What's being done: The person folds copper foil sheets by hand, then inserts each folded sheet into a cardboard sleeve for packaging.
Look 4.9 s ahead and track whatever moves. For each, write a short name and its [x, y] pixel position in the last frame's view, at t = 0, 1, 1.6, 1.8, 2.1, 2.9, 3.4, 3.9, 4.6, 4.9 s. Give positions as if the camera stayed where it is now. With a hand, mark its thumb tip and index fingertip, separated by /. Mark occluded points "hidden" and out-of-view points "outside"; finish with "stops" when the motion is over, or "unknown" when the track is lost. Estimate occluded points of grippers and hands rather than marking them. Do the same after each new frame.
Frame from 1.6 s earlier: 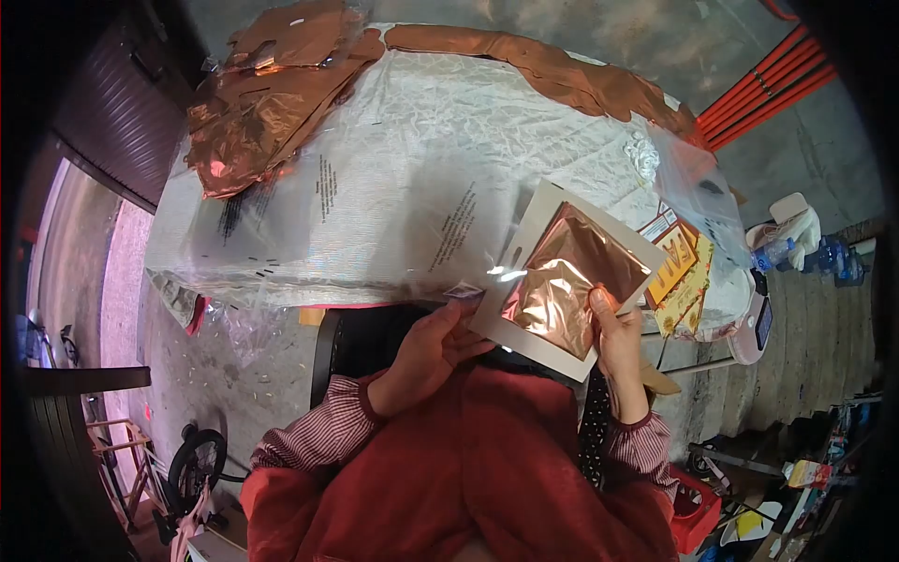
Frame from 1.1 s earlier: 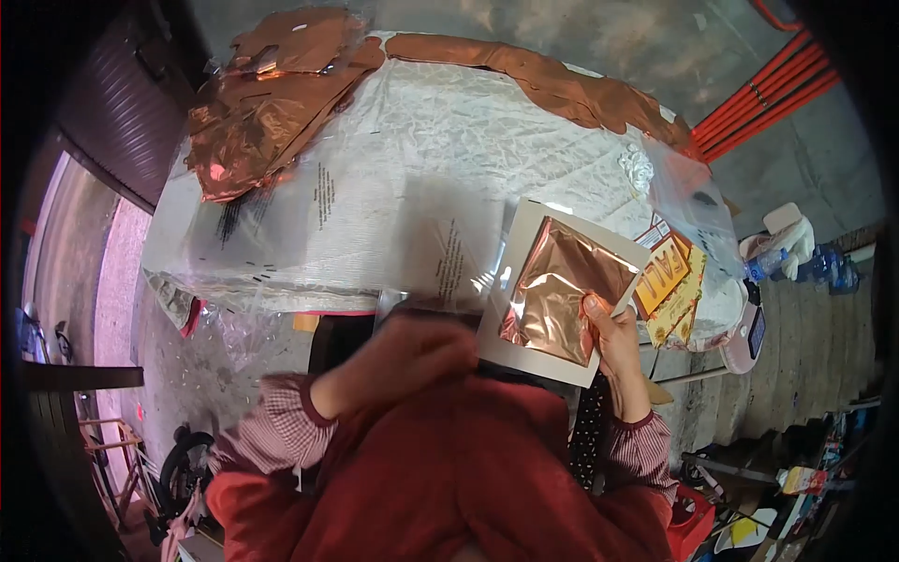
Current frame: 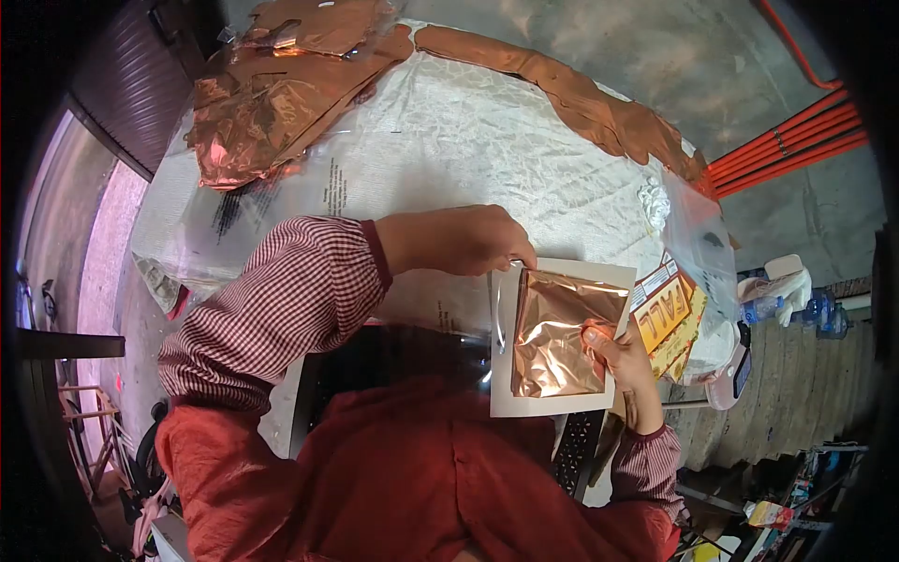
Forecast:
folded copper foil on cardboard card: [563, 336] [560, 336] [564, 324] [559, 308] [554, 296] [558, 300] [533, 290] [508, 300] [514, 330] [492, 330]
clear plastic bag with warning text: [435, 315] [446, 332] [451, 354] [450, 323] [447, 325] [467, 311] [484, 293] [484, 289] [508, 316] [489, 314]
left hand: [509, 268]/[533, 266] [499, 292]/[494, 287] [531, 343]/[529, 337] [538, 309]/[540, 299] [518, 306]/[519, 224] [532, 322]/[551, 235] [508, 330]/[530, 237] [481, 314]/[506, 227] [463, 416]/[466, 379] [440, 370]/[444, 356]
right hand: [586, 333]/[584, 337] [580, 321]/[577, 326] [588, 317]/[588, 322] [584, 300]/[580, 305] [576, 285]/[572, 295] [592, 315]/[584, 318] [563, 312]/[555, 316] [541, 324]/[535, 331] [519, 370]/[502, 355] [472, 401]/[481, 374]

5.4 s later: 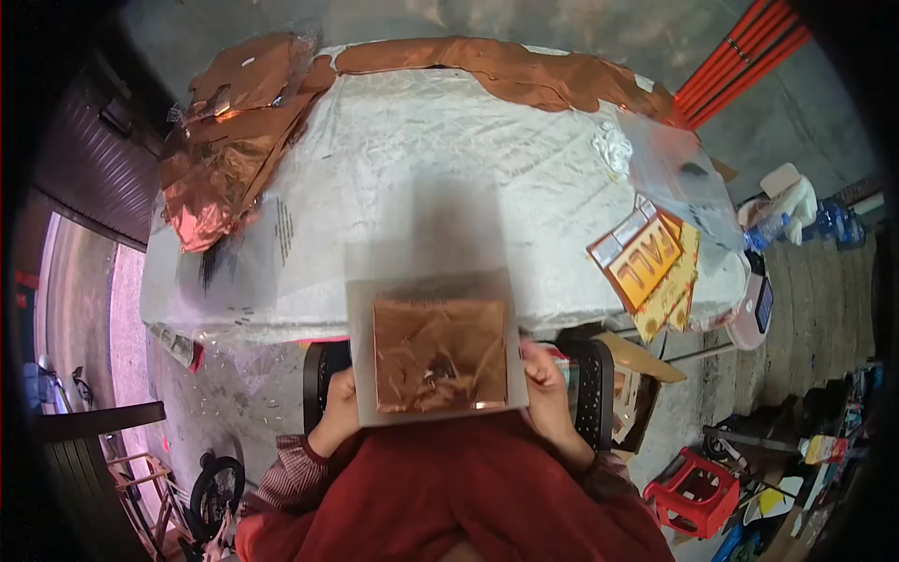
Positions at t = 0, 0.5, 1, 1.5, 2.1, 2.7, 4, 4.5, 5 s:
folded copper foil on cardboard card: [440, 353] [435, 335] [437, 291] [436, 268] [432, 266] [421, 250] stops
clear plastic bag with warning text: [437, 337] [435, 329] [437, 288] [436, 266] [432, 266] [421, 250] stops
left hand: [380, 394]/[379, 392] [372, 401]/[382, 395] [382, 361]/[388, 347] [378, 346]/[390, 350] [385, 342]/[395, 342] [399, 363]/[392, 347] [435, 296]/[422, 229] stops
right hand: [512, 370]/[511, 352] [512, 392]/[508, 392] [514, 352]/[504, 332] [526, 317]/[523, 301] [640, 176]/[639, 176] [625, 184]/[629, 179] [633, 174]/[636, 172] [608, 138]/[614, 133] [611, 137]/[613, 136]

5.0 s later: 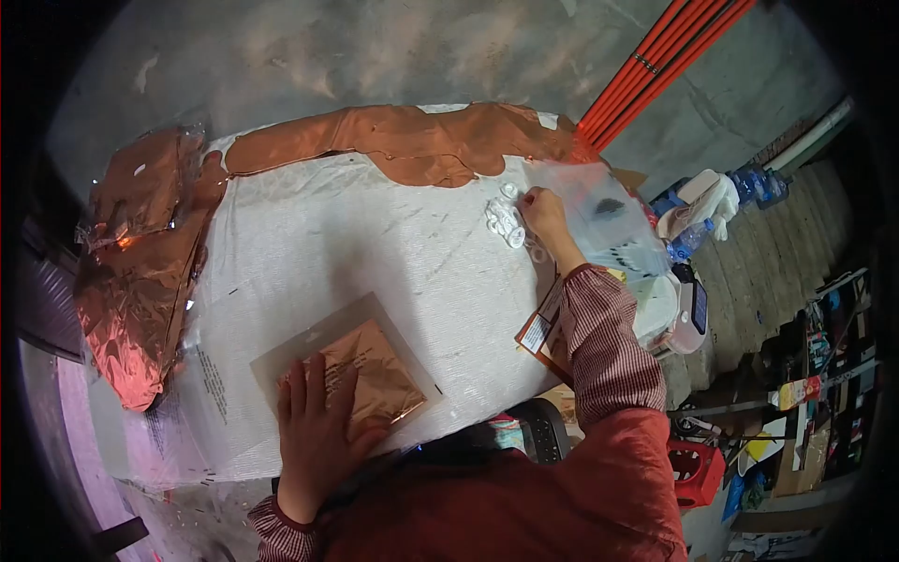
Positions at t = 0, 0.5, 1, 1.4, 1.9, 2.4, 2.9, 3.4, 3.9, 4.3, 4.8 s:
folded copper foil on cardboard card: [358, 377] [358, 377] [358, 377] [358, 377] [358, 377] [358, 377] [358, 377] [347, 366] [344, 367] [341, 362] [345, 370]
clear plastic bag with warning text: [358, 377] [358, 377] [358, 377] [358, 377] [358, 377] [358, 377] [358, 377] [347, 366] [344, 367] [341, 362] [345, 373]
thin clear plastic straw: hidden hidden hidden [483, 363] [454, 408] [450, 405] hidden hidden hidden hidden hidden
left hand: [382, 429]/[346, 373] [381, 439]/[348, 376] [389, 427]/[380, 406] [397, 411]/[388, 392] [391, 420]/[384, 408] [394, 426]/[385, 408] [394, 441]/[385, 409] [371, 427]/[372, 398] [409, 412]/[429, 390] [410, 409]/[424, 383] [409, 408]/[422, 386]
right hand: [521, 198]/[523, 195] [557, 199]/[555, 192] [641, 198]/[638, 191] [518, 362]/[514, 354] [470, 421]/[470, 414] [451, 413]/[462, 398] [431, 406]/[423, 374] [467, 405]/[451, 392] [457, 409]/[455, 406] [454, 409]/[457, 404] [450, 402]/[445, 393]

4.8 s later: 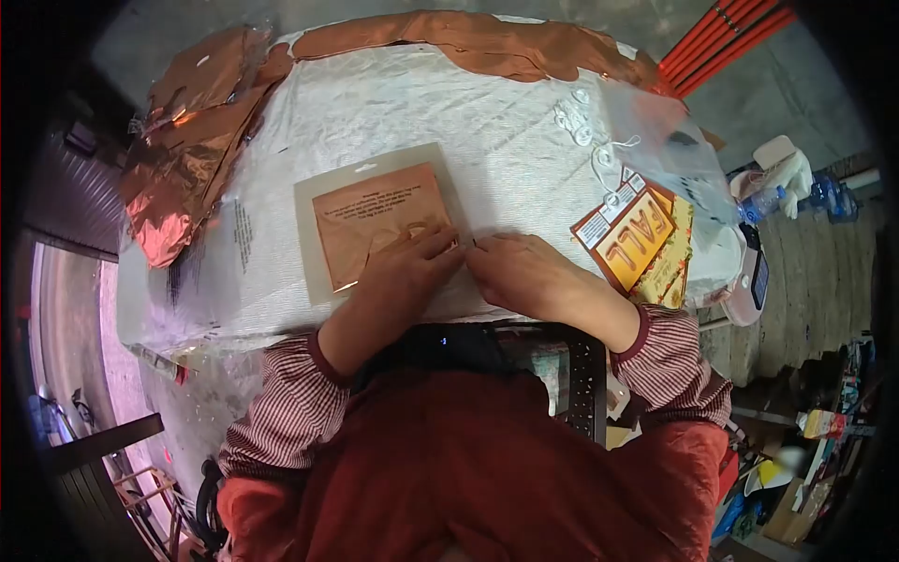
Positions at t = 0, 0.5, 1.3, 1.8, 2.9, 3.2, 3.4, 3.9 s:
folded copper foil on cardboard card: [381, 226] [380, 228] [370, 220] [370, 220] [371, 244] [370, 244] [372, 243] [423, 283]
clear plastic bag with warning text: [381, 229] [380, 231] [372, 229] [372, 229] [372, 244] [370, 244] [372, 243] [423, 283]
left hand: [440, 271]/[460, 248] [441, 268]/[459, 240] [258, 403]/[263, 397] [297, 349]/[291, 316] [318, 316]/[318, 305] [308, 326]/[312, 297] [337, 333]/[345, 298] [359, 361]/[376, 332]
right hand: [487, 278]/[484, 267] [504, 406]/[500, 399] [444, 308]/[428, 271] [460, 314]/[438, 242] [462, 269]/[480, 276] [481, 259]/[490, 255] [441, 328]/[424, 260] [480, 286]/[474, 270]

